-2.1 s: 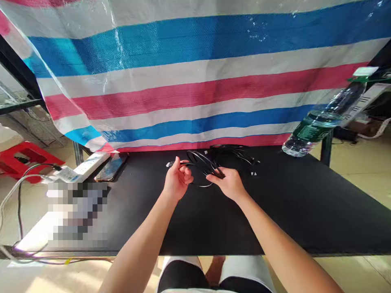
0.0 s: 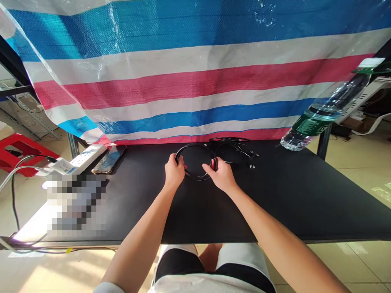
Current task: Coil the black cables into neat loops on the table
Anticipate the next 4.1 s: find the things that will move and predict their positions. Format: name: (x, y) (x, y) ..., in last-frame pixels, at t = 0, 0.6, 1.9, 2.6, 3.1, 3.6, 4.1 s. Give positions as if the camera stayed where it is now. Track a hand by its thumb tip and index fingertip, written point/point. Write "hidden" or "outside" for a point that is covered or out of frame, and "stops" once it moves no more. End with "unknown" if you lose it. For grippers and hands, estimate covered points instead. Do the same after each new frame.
black cable: (196, 161) (199, 160) (182, 156) (179, 153) stops
left hand: (181, 157)/(182, 160) (188, 153)/(186, 162) (186, 172)/(176, 154) (188, 163)/(189, 163) (187, 161)/(191, 157) (191, 158)/(193, 160) (188, 160)/(185, 150)
right hand: (201, 164)/(211, 168) (205, 159)/(210, 170) (203, 168)/(200, 159) (215, 161)/(211, 159) (239, 151)/(236, 148) (246, 151)/(247, 143) (235, 154)/(238, 143)

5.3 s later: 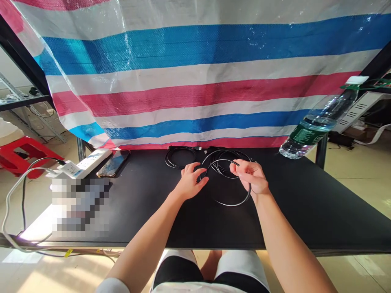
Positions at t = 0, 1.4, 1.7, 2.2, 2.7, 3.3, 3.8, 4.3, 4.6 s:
black cable: (227, 175) (187, 161) (189, 166) (191, 165) (202, 155) (204, 163) (205, 168) (209, 167) (210, 171)
left hand: (206, 179)/(207, 171) (112, 160)/(127, 169) (106, 170)/(117, 172) (128, 150)/(137, 158) (119, 149)/(127, 159) (167, 154)/(164, 162) (183, 173)/(180, 174) (186, 164)/(180, 174) (190, 163)/(183, 176)
right hand: (238, 172)/(244, 178) (246, 168)/(243, 166) (245, 170)/(246, 168) (242, 171)/(239, 168) (281, 164)/(287, 168) (239, 161)/(252, 168) (231, 162)/(238, 167) (231, 159)/(240, 170) (230, 159)/(231, 173)

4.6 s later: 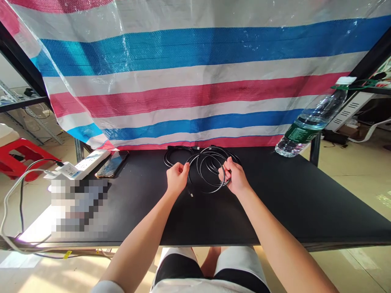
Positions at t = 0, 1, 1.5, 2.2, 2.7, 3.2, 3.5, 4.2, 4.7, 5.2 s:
black cable: (208, 170) (201, 175) (201, 176) (188, 169) (177, 154) stops
left hand: (188, 162)/(182, 175) (189, 171)/(182, 178) (198, 179)/(182, 184) (178, 160)/(169, 165) (166, 158)/(161, 154) (169, 163)/(166, 156) (180, 169)/(181, 169) (174, 164)/(174, 160) (173, 164)/(173, 162) (192, 171)/(188, 159)
right hand: (227, 158)/(228, 171) (207, 176)/(217, 183) (207, 185)/(214, 184) (199, 167)/(200, 175) (187, 154)/(190, 156) (188, 154)/(194, 152) (188, 155)/(194, 155) (237, 168)/(241, 162) (240, 163)/(241, 166) (238, 159)/(238, 159)

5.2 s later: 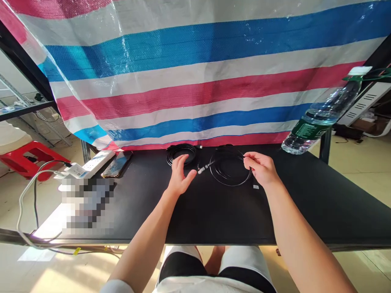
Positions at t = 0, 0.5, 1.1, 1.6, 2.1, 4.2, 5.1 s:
black cable: (230, 167) (230, 168) (198, 157) (203, 158) (198, 166) (213, 157) (213, 172)
left hand: (194, 170)/(190, 158) (202, 170)/(203, 169) (136, 154)/(137, 157) (124, 160)/(125, 163) (132, 154)/(132, 158) (174, 157)/(171, 165) (202, 171)/(193, 170)
right hand: (241, 157)/(241, 158) (245, 152)/(237, 159) (244, 166)/(246, 165) unknown

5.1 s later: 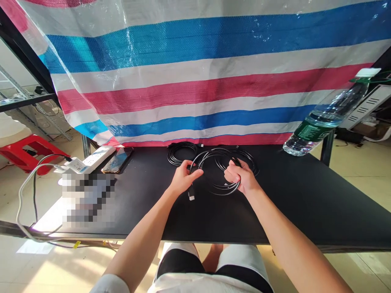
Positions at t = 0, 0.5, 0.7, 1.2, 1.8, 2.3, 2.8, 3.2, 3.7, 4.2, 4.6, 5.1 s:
black cable: (215, 170) (205, 167) (201, 167) (179, 149) (178, 151) (181, 153) (184, 153) stops
black cable: (239, 161) (239, 161) (239, 161) (239, 161) (239, 161) (239, 161) (236, 162) (238, 166) (241, 178) (239, 188) (241, 181) (240, 183)
left hand: (203, 169)/(195, 168) (192, 161)/(185, 174) (189, 159)/(186, 172) (173, 158)/(169, 149) (181, 165)/(184, 161) (183, 165)/(184, 160) (186, 171)/(184, 158) (184, 169)/(181, 159) (183, 169)/(183, 161) (184, 169)/(183, 162) (207, 179)/(201, 181) (207, 184)/(204, 183)
right hand: (227, 163)/(235, 170) (211, 165)/(217, 173) (210, 165)/(214, 171) (193, 146)/(194, 152) (192, 150)/(195, 145) (206, 151)/(208, 148) (249, 161)/(253, 160) (251, 171)/(251, 162) (250, 174)/(242, 172) (247, 173)/(240, 174) (250, 169)/(252, 168) (249, 167)/(249, 169)

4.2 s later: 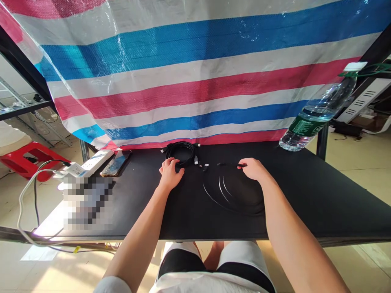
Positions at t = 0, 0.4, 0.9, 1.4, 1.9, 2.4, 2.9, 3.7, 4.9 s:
black cable: (234, 186) (236, 178) (235, 180) (221, 181) (209, 186) (200, 189) (201, 160) (215, 143) (214, 151)
left hand: (181, 169)/(181, 162) (204, 177)/(198, 181) (204, 183)/(201, 182) (187, 162)/(187, 155) (175, 165)/(181, 159) (172, 156)/(169, 152) (156, 148)/(158, 148) (173, 160)/(168, 158) (151, 148)/(147, 145)
right hand: (244, 171)/(237, 171) (246, 166)/(247, 165) (245, 164)/(245, 167) (243, 162)/(241, 164) (237, 164)/(230, 165) (237, 183)/(227, 182) (258, 149)/(260, 151) unknown

